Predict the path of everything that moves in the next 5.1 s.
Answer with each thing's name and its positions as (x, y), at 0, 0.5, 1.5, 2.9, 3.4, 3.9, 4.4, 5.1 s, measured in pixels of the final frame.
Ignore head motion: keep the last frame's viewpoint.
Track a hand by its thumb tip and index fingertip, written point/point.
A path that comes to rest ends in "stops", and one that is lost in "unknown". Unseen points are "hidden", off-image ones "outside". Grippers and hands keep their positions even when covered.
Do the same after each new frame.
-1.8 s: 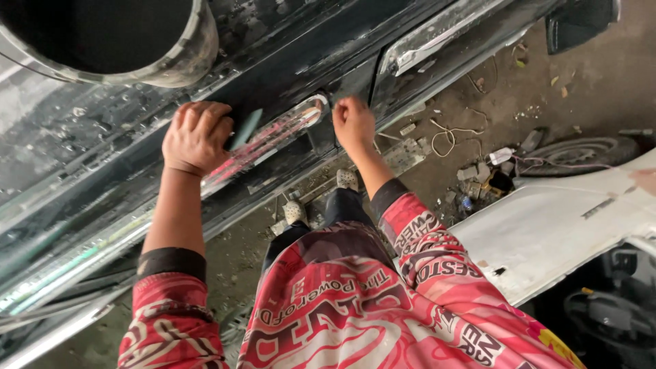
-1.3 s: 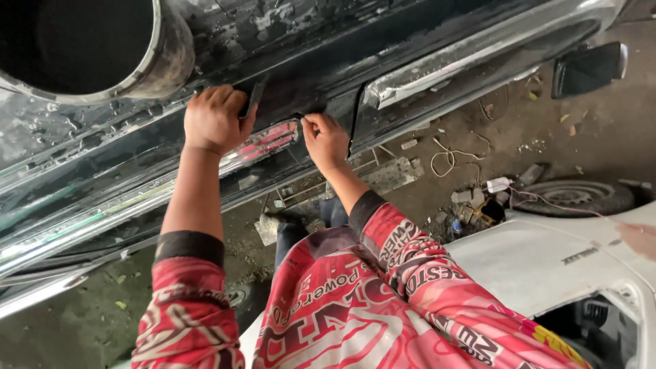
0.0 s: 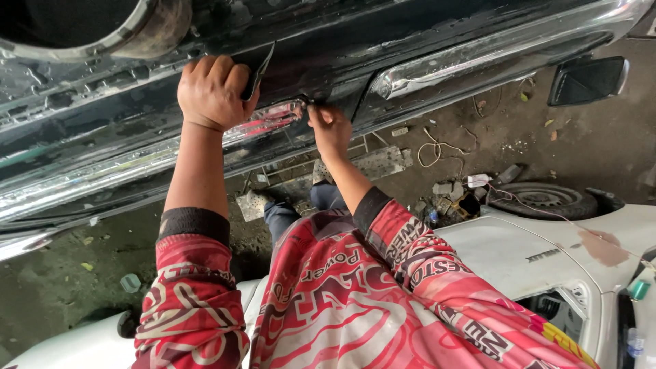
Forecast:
dark sandpaper sheet: (258, 72) (245, 58) (231, 68) (275, 71) (153, 54) (167, 9) (111, 34) outside
left hand: (252, 82)/(239, 78) (234, 75)/(221, 76) (233, 70)/(222, 77) (280, 95)/(269, 89) (161, 63)/(145, 49) (164, 13)/(137, 5) (141, 34)/(146, 31) outside
right hand: (312, 107)/(313, 108) (316, 117)/(319, 113) (308, 114)/(320, 123) (283, 82)/(301, 43) (269, 50)/(278, 51) (264, 27)/(275, 34) (263, 33)/(273, 40) (267, 46)/(276, 50)

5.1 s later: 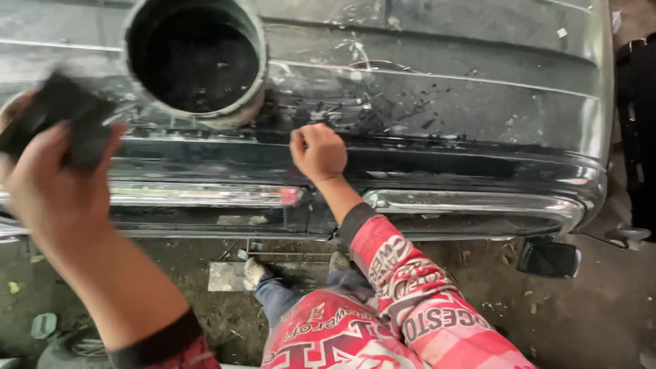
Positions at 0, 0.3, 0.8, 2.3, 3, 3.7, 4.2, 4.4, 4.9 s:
dark sandpaper sheet: (64, 121) (252, 157) hidden hidden (251, 152) hidden hidden hidden (80, 153)
left hand: (59, 134)/(28, 94) (242, 159)/(223, 140) (241, 164)/(211, 157) (253, 162)/(227, 143) (254, 151)/(236, 128) (229, 157)/(206, 146) (235, 160)/(203, 145) (156, 161)/(122, 148) (107, 154)/(69, 144)
right hand: (295, 132)/(301, 136) (296, 136)/(301, 142) (291, 140)/(298, 143) (289, 138)/(297, 142) (324, 123)/(332, 133) (328, 129)/(335, 136) (330, 127)/(337, 133) stops

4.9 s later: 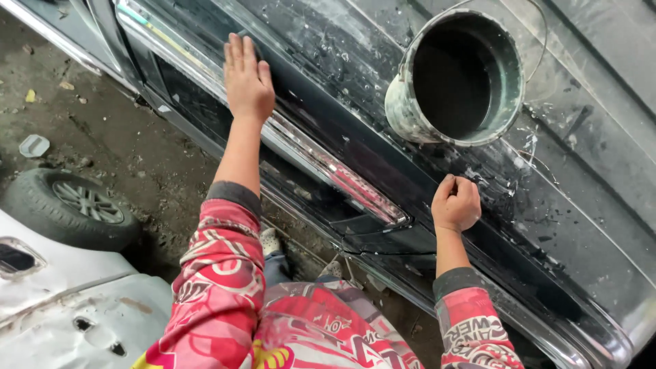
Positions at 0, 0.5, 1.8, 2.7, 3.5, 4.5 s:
dark sandpaper sheet: (255, 51) (204, 10) (254, 73) (208, 76) (235, 18) hidden
left hand: (271, 67)/(255, 39) (233, 28)/(209, 8) (267, 83)/(241, 55) (209, 82)/(203, 75) (251, 24)/outside unknown

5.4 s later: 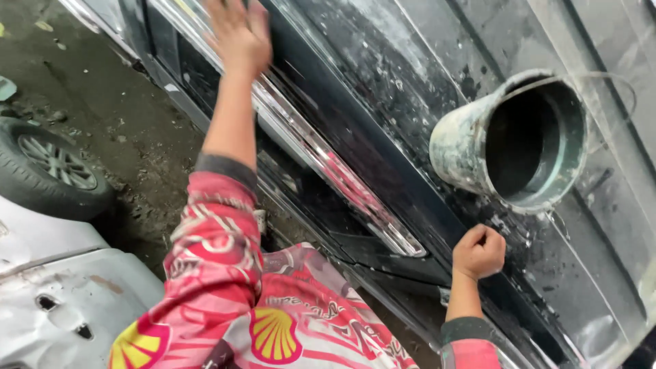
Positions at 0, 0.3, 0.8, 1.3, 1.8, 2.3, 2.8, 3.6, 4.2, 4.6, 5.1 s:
dark sandpaper sheet: hidden (341, 91) (320, 110) (295, 102) (280, 84) (277, 68) (264, 60) (316, 105) (313, 110) (309, 87) (322, 96)
left hand: (273, 28)/(245, 1) (347, 102)/(328, 57) (316, 127)/(321, 101) (290, 110)/(291, 81) (280, 95)/(284, 67) (278, 81)/(275, 52) (271, 79)/(263, 49) (312, 112)/(304, 78) (304, 118)/(302, 86) (309, 101)/(302, 70) (317, 107)/(314, 74)

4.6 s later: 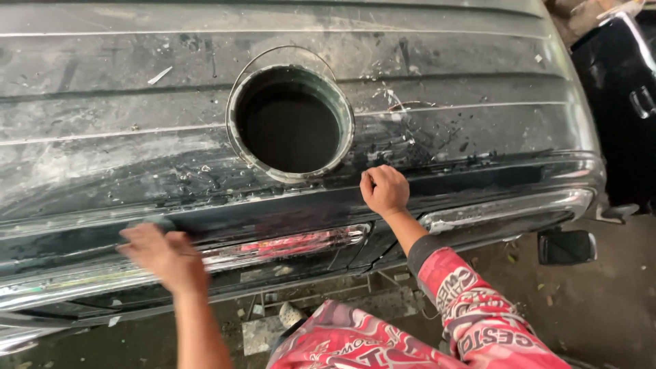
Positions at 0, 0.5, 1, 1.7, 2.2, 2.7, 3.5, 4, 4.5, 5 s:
dark sandpaper sheet: (158, 227) (171, 222) (171, 219) (171, 215) (176, 220) (126, 219) hidden hidden hidden hidden
left hand: (168, 235)/(139, 224) (175, 232)/(148, 217) (177, 224)/(143, 215) (184, 226)/(159, 210) (186, 235)/(157, 219) (137, 211)/(88, 233) (96, 216)/(47, 227) (78, 236)/(40, 233) (63, 230)/(32, 224) (83, 227)/(43, 227)
right hand: (365, 172)/(369, 176) (366, 169)/(370, 173) (368, 168)/(374, 176) (371, 165)/(376, 168) stops

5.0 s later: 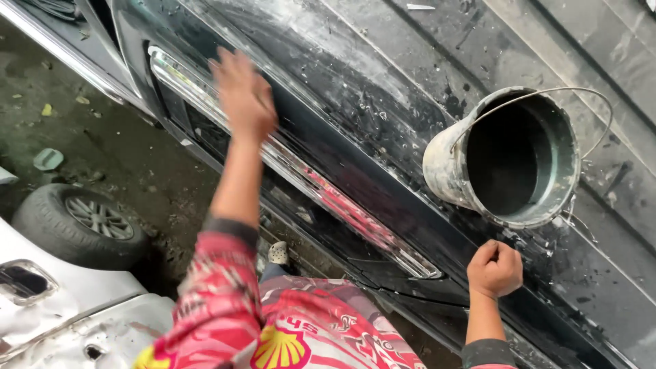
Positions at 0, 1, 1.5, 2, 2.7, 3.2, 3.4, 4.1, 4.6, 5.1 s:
dark sandpaper sheet: hidden hidden hidden hidden (330, 139) (296, 105) (187, 41) (253, 72) (228, 82) (228, 78)
left hand: (260, 80)/(239, 55) (334, 151)/(318, 124) (356, 158)/(351, 136) (357, 147)/(322, 132) (345, 146)/(310, 128) (312, 120)/(278, 91) (220, 52)/(179, 36) (257, 90)/(247, 59) (224, 87)/(222, 65) (225, 84)/(228, 64)
right hand: (492, 239)/(491, 247) (491, 240)/(490, 247) (490, 241)/(489, 248) (491, 233)/(490, 240) (489, 229)/(489, 235) (426, 196)/(425, 204) (376, 155)/(376, 162) (369, 141)/(369, 149) stops

